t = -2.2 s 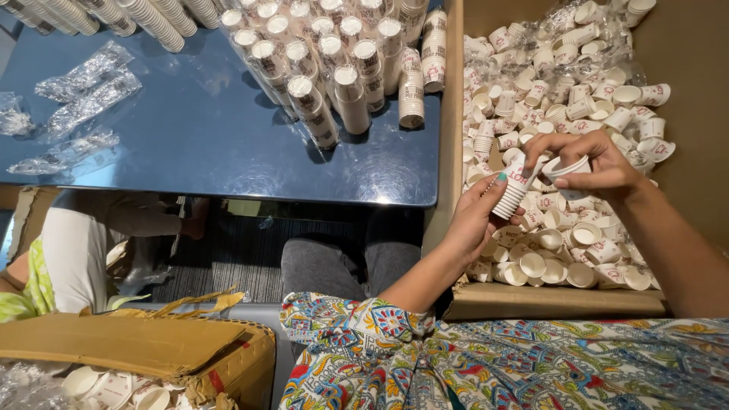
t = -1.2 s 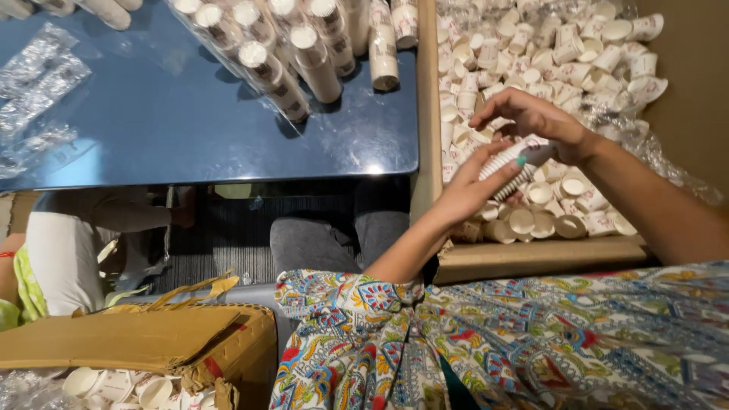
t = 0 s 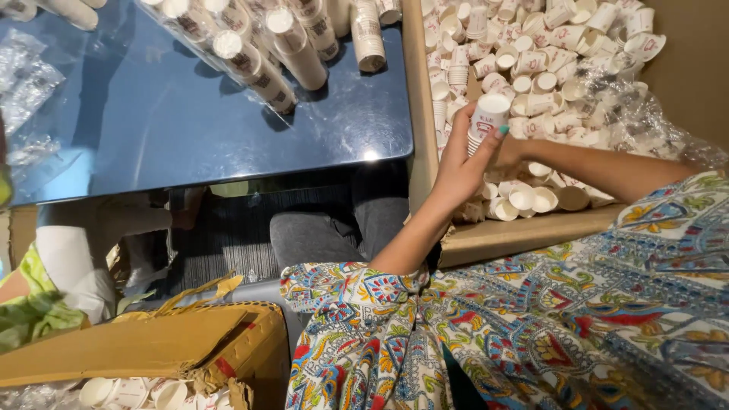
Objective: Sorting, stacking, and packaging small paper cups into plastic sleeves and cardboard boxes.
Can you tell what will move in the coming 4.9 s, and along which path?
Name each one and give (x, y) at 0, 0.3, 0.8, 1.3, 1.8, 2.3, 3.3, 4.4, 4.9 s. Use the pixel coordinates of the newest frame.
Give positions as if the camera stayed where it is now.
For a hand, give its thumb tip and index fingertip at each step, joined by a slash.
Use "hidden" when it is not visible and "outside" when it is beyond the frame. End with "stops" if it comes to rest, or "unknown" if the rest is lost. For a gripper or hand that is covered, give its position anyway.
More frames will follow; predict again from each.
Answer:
tall stack of paper cups: (486, 128) (486, 130) (500, 157) (510, 165) (512, 159) (521, 155) (507, 151) (517, 145) (515, 146)
few nested paper cups: hidden hidden (511, 103) (549, 110) hidden hidden hidden hidden hidden
left hand: (500, 131)/(487, 105) (497, 130)/(490, 109) (500, 133)/(497, 125) (520, 151)/(504, 136) (517, 144)/(519, 143) (526, 144)/(526, 146) (503, 132)/(513, 137) (515, 136)/(517, 126) (512, 138)/(516, 130)
right hand: (479, 161)/(467, 148) (482, 152)/(471, 139) (536, 106)/(504, 79) (554, 149)/(515, 124) (530, 98)/(481, 98) (530, 139)/(538, 124) (554, 130)/(525, 107) (494, 129)/(488, 114) (529, 102)/(531, 91)

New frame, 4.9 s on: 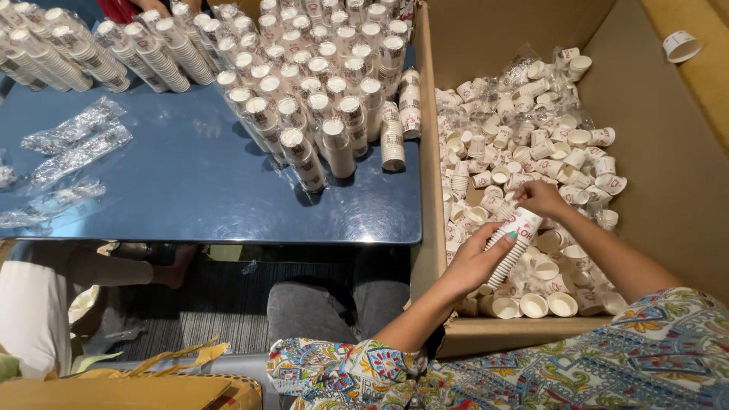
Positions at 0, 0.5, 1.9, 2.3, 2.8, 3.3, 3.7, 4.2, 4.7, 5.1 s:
tall stack of paper cups: (511, 244) (506, 248) (489, 237) (497, 234) (505, 238) (506, 240) (502, 236) (495, 233) stops
white paper cup: hidden (500, 183) (492, 212) hidden hidden hidden hidden hidden hidden hidden
white paper cup: hidden hidden hidden hidden hidden (513, 186) (514, 185) (500, 204) hidden hidden
left hand: (510, 236)/(512, 231) (502, 237)/(503, 228) (479, 229)/(468, 196) (492, 230)/(491, 199) (500, 231)/(499, 200) (499, 233)/(497, 205) (496, 231)/(496, 206) (487, 224)/(484, 198) (492, 223)/(489, 206) (491, 222)/(487, 205)
right hand: (517, 208)/(518, 200) (510, 193)/(500, 171) (514, 210)/(490, 200) (478, 249)/(464, 242) (476, 236)/(473, 239) (513, 201)/(504, 157) (505, 198)/(493, 183) (504, 196)/(505, 150) (473, 296)/(457, 289) (463, 287)/(448, 280)

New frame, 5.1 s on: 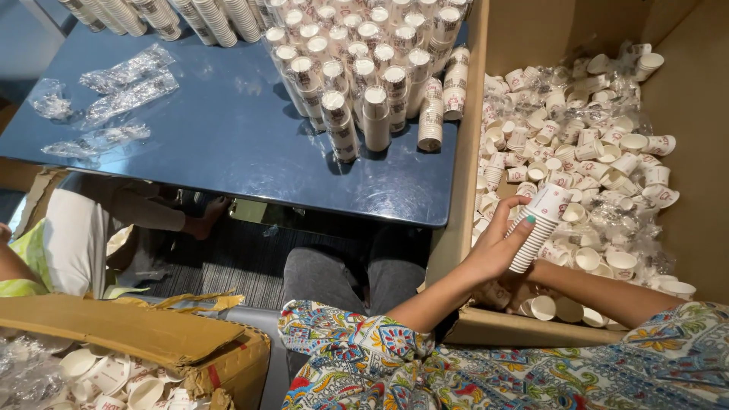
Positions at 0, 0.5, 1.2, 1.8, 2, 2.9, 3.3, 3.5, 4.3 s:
tall stack of paper cups: (538, 228) (531, 227) (526, 227) (524, 241) (526, 227) (530, 224) (528, 227) (514, 207) (531, 224)
short stack of paper cups: hidden hidden (577, 175) (547, 198) (540, 196) hidden hidden hidden hidden
white paper cup: hidden hidden hidden hidden hidden (544, 165) (543, 188) (517, 168) hidden
left hand: (531, 220)/(529, 203) (524, 220)/(523, 203) (518, 220)/(519, 202) (522, 224)/(519, 201) (519, 222)/(521, 192) (520, 220)/(523, 194) (519, 221)/(519, 196) (504, 209)/(499, 182) (523, 224)/(525, 196)
right hand: (485, 283)/(470, 274) (489, 253)/(477, 247) (581, 194)/(573, 152) (561, 208)/(551, 170) (556, 218)/(536, 179) (547, 174)/(539, 155) (562, 197)/(553, 173) (542, 184)/(527, 165) (605, 138)/(586, 136)

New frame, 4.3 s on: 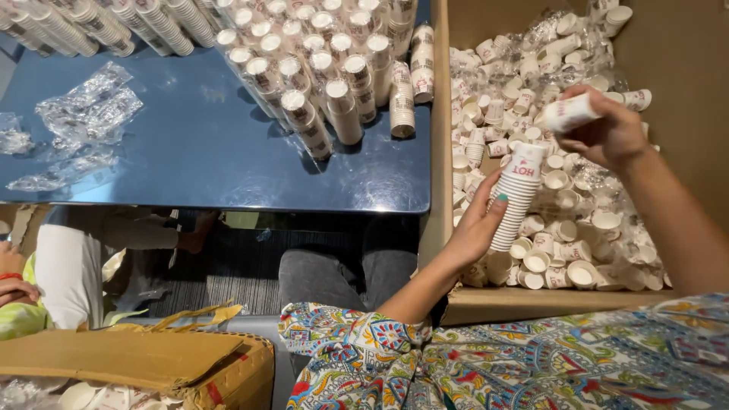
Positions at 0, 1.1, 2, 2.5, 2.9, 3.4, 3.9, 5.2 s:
tall stack of paper cups: (515, 197) (525, 207) (509, 190) (531, 210) (533, 215) (504, 169) (396, 148) (388, 163)
white paper cup: (572, 113) (539, 172) hidden hidden hidden hidden hidden hidden
clear printed plastic sleeve: hidden hidden hidden hidden hidden hidden (526, 196) (442, 220)
left hand: (506, 198)/(506, 170) (521, 218)/(514, 169) (507, 200)/(493, 157) (525, 225)/(527, 182) (523, 239)/(519, 193) (504, 200)/(483, 157) (408, 172)/(378, 144) (406, 168)/(408, 156)
right hand: (581, 100)/(562, 100) (545, 147)/(501, 169) (498, 183)/(485, 168) (596, 177)/(597, 183) (567, 222)/(575, 225) (575, 161)/(564, 157) (548, 206)/(539, 191) (471, 221)/(446, 194)

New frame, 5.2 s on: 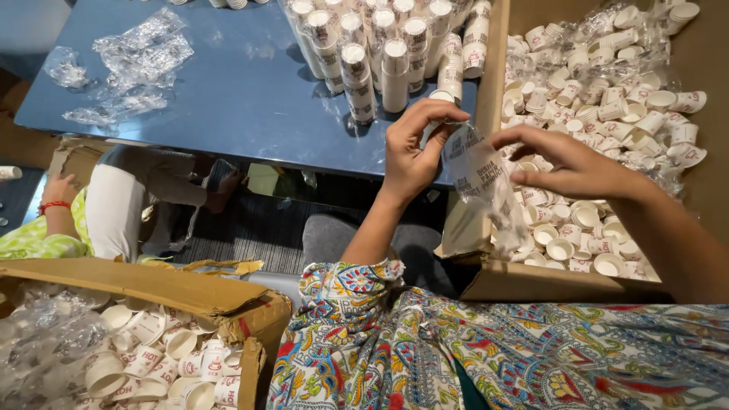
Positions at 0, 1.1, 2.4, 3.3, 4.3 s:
tall stack of paper cups: (439, 116) (443, 126) (430, 166) (478, 200) (463, 219)
clear printed plastic sleeve: (483, 182) (440, 187) (429, 171) (478, 200) (463, 219)
left hand: (455, 124)/(461, 110) (416, 108)/(420, 117) (418, 133)/(412, 139) (453, 166)/(444, 148) (432, 152)/(441, 155)
right hand: (512, 186)/(488, 158) (473, 100)/(464, 108) (443, 110)/(438, 122) (485, 117)/(475, 131) (458, 136)/(456, 166)

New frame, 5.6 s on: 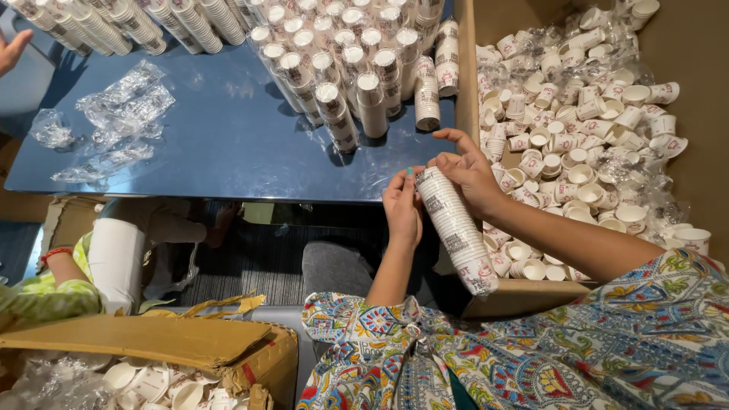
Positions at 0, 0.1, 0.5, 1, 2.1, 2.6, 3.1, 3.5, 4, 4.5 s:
tall stack of paper cups: (454, 230) (451, 229) (443, 229) (440, 230) (256, 117) stops
clear printed plastic sleeve: (454, 230) (451, 229) (443, 229) (440, 233) (256, 117) stops
short stack of HOT paper cups: hidden hidden hidden hidden hidden hidden (516, 160) (497, 156) (522, 138) (501, 165)
white paper cup: hidden hidden hidden hidden hidden hidden (519, 186) (495, 181) (504, 180) (497, 186)
left hand: (409, 172)/(420, 170) (410, 170)/(421, 168) (405, 213)/(393, 170) (449, 208)/(415, 193) (281, 143)/(228, 157) (500, 213)/(505, 186) (502, 194)/(495, 185) (482, 184)/(495, 177) (485, 173)/(500, 164) (478, 174)/(495, 164)
right hand: (439, 157)/(435, 136) (440, 158)/(436, 136) (447, 156)/(441, 140) (442, 167)/(437, 160) (499, 229)/(502, 196) (505, 234)/(497, 224) (518, 186)/(501, 176) (490, 195)/(477, 171) (517, 157)/(511, 119) (504, 178)/(502, 150)

